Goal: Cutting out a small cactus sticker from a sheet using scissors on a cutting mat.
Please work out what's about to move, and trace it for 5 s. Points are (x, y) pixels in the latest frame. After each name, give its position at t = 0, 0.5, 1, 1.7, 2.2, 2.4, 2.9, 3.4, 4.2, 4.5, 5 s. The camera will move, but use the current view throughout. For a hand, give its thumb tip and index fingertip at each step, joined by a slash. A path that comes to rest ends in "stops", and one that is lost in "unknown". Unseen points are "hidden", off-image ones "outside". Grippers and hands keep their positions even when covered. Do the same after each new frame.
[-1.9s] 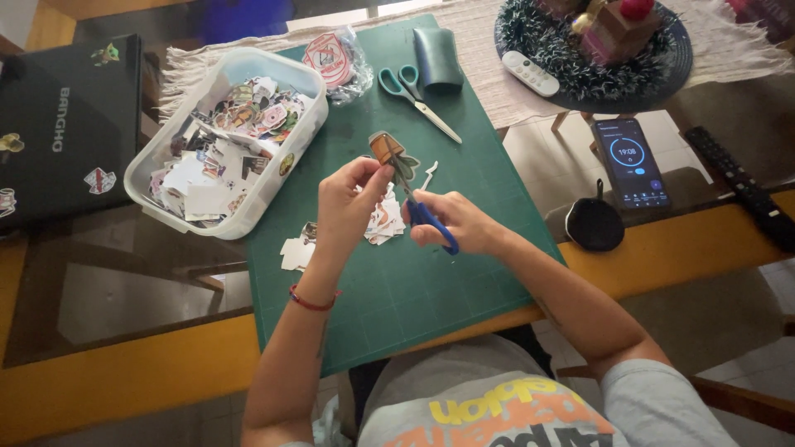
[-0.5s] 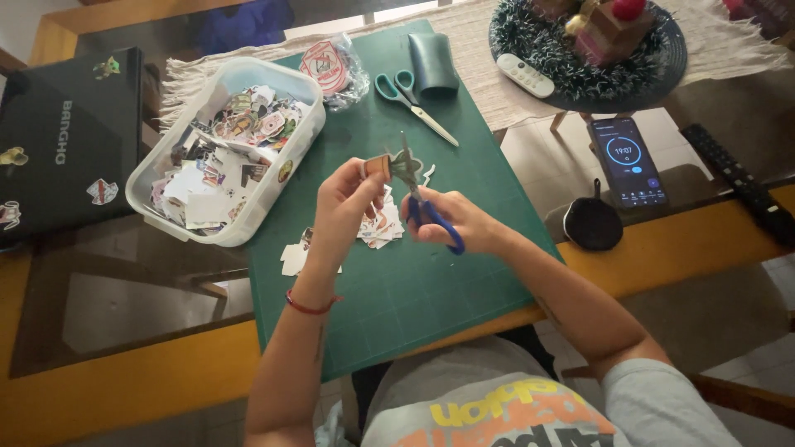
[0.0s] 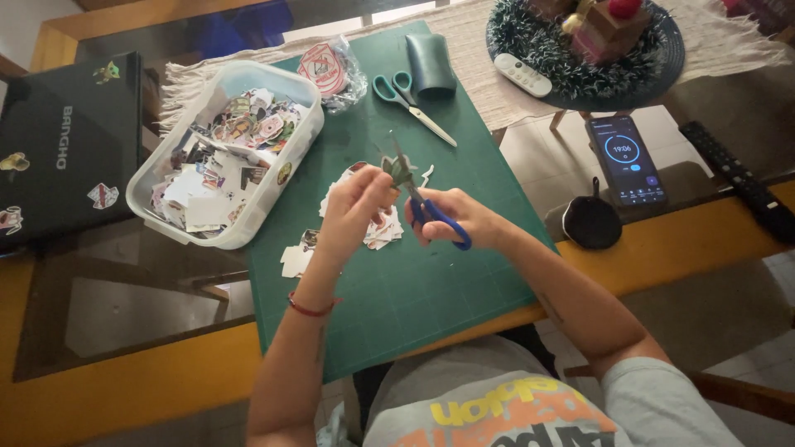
potted cactus sticker: (397, 176) (400, 189) (406, 186) (403, 185) (399, 184) (398, 184) (394, 184) (391, 184) (388, 183) (388, 182) (376, 176)
left hand: (385, 178)/(393, 192) (385, 179)/(388, 191) (389, 178)/(394, 190) (386, 177)/(393, 191) (384, 177)/(391, 189) (385, 176)/(389, 190) (384, 175)/(387, 188) (380, 174)/(384, 186) (378, 173)/(383, 182) (378, 172)/(383, 181) (364, 166)/(373, 172)

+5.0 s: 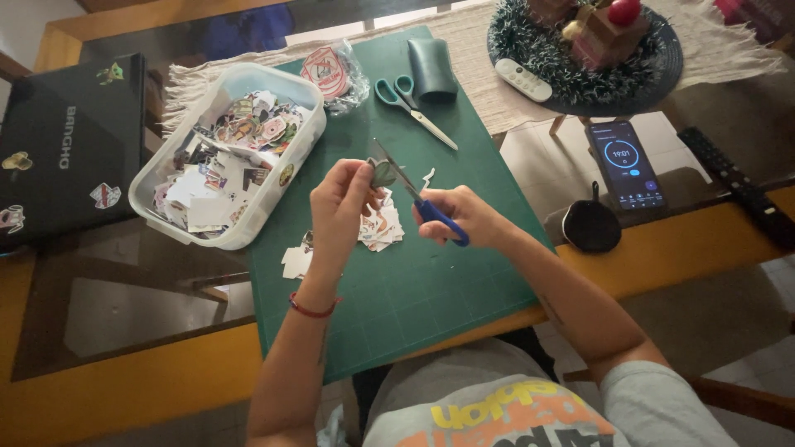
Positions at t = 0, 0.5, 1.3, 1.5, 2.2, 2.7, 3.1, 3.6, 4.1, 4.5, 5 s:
potted cactus sticker: (379, 178) (383, 174) (388, 181) (388, 180) (383, 174) (377, 176) (375, 175) (372, 175) (373, 168) (372, 168) (373, 159)
left hand: (367, 168)/(376, 174) (380, 172)/(390, 182) (389, 184)/(397, 190) (387, 184)/(396, 189) (376, 172)/(388, 177) (374, 173)/(384, 188) (373, 172)/(384, 182) (372, 169)/(379, 184) (384, 178)/(383, 194) stops

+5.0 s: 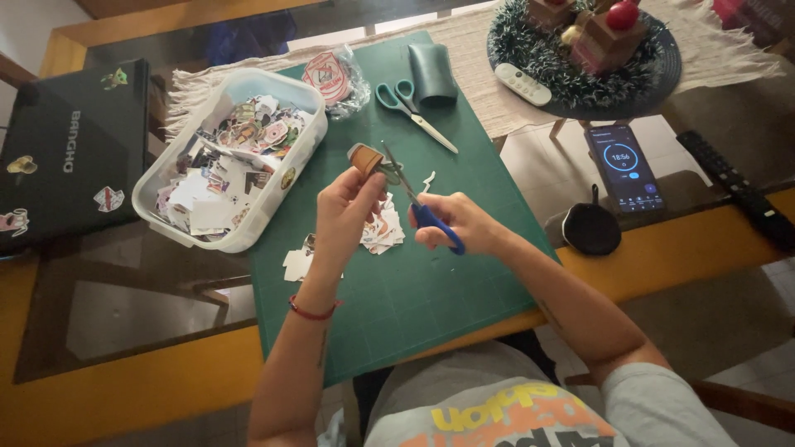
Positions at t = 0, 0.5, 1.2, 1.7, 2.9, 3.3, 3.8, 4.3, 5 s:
left hand: (381, 178)/(383, 192) (376, 174)/(382, 187) (375, 174)/(384, 184) (376, 173)/(384, 184) (378, 177)/(387, 190) (379, 178)/(388, 190) (378, 178)/(385, 194) (377, 177)/(385, 195) (389, 183)/(393, 206)

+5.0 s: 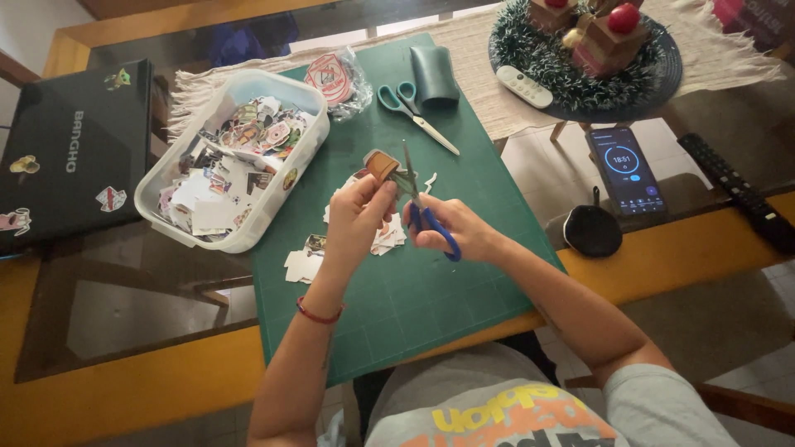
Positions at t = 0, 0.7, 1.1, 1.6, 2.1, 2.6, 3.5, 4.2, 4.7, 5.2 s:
potted cactus sticker: (389, 170) (386, 177) (393, 170) (400, 182) (409, 191) (409, 191) (411, 188) (409, 188) (404, 185) (400, 185)
left hand: (391, 185)/(395, 207) (395, 187)/(397, 208) (384, 179)/(389, 188) (380, 175)/(383, 166) (397, 191)/(404, 195) (397, 189)/(403, 195) (401, 189)/(406, 198) (399, 191)/(406, 196) (393, 187)/(399, 191) (389, 182)/(396, 186)
right hand: (408, 240)/(409, 227) (412, 240)/(413, 229) (421, 233)/(416, 228) (425, 235)/(417, 229) (422, 243)/(419, 241) (420, 241)/(423, 244) (411, 239)/(416, 235) stops

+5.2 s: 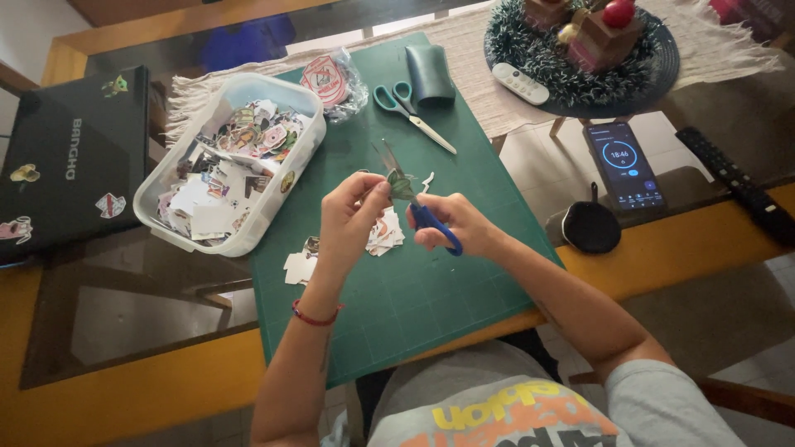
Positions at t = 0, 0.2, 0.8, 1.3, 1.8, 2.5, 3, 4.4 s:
potted cactus sticker: (396, 186) (397, 189) (400, 191) (397, 193) (390, 191) (372, 175) stops
left hand: (385, 184)/(392, 187) (387, 187)/(393, 189) (388, 189)/(394, 192) (386, 190)/(393, 194) (384, 193)/(389, 193) (383, 182)/(390, 197) (383, 188)/(386, 202) (382, 186)/(384, 203)

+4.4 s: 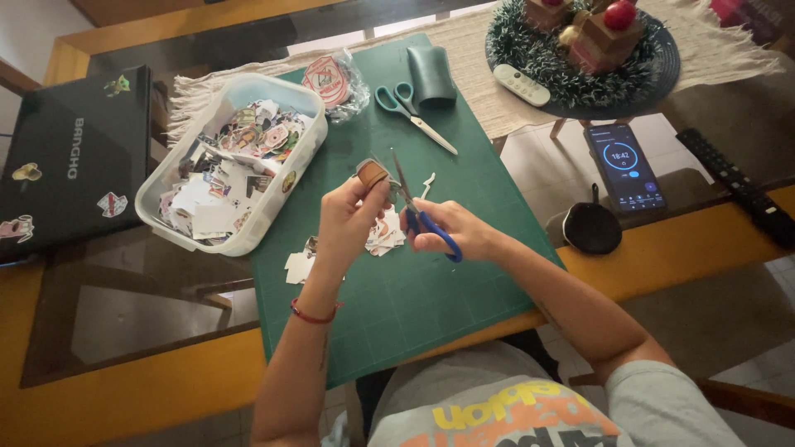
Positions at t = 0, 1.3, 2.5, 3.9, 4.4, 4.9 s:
potted cactus sticker: (378, 178) (375, 171) (385, 164) stops
left hand: (384, 186)/(385, 203) (382, 185)/(381, 201) (384, 183)/(389, 186) stops

